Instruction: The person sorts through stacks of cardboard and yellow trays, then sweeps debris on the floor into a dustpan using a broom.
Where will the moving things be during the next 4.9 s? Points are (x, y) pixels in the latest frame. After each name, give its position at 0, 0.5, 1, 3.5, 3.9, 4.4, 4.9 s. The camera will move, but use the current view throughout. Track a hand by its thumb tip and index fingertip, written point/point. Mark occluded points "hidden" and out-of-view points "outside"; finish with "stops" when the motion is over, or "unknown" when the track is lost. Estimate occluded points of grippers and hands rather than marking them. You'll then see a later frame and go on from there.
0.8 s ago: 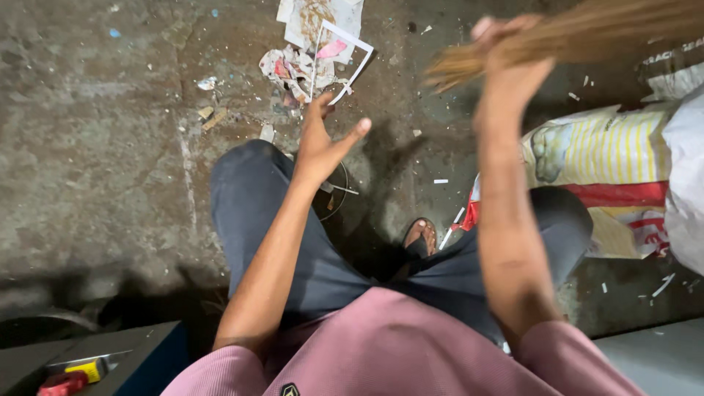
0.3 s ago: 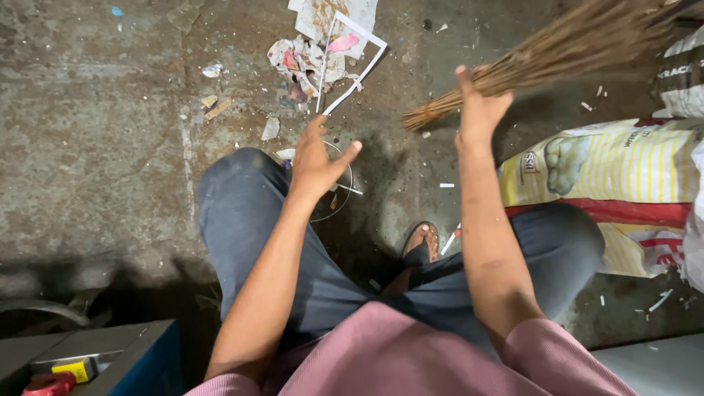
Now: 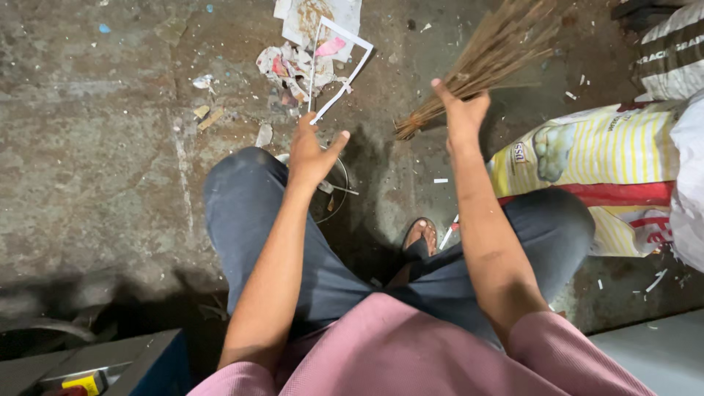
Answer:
straw hand broom: (479, 68) (472, 91) (486, 92) (6, 106) (239, 101) (136, 136) (243, 104)
crumpled white and red paper: (287, 66) (287, 66) (287, 66) (287, 66) (287, 66) (287, 66) (306, 8)
left hand: (346, 134)/(311, 111) (361, 132)/(328, 110) (379, 144)/(347, 111) (36, 130)/(53, 139) (220, 155)/(216, 127) (171, 195)/(147, 182) (235, 190)/(218, 162)
right hand: (434, 80)/(457, 71) (435, 90)/(462, 77) (448, 91)/(465, 81) (414, 189)/(416, 176) (393, 192)/(394, 175) (387, 185)/(387, 168) (400, 168)/(400, 149)

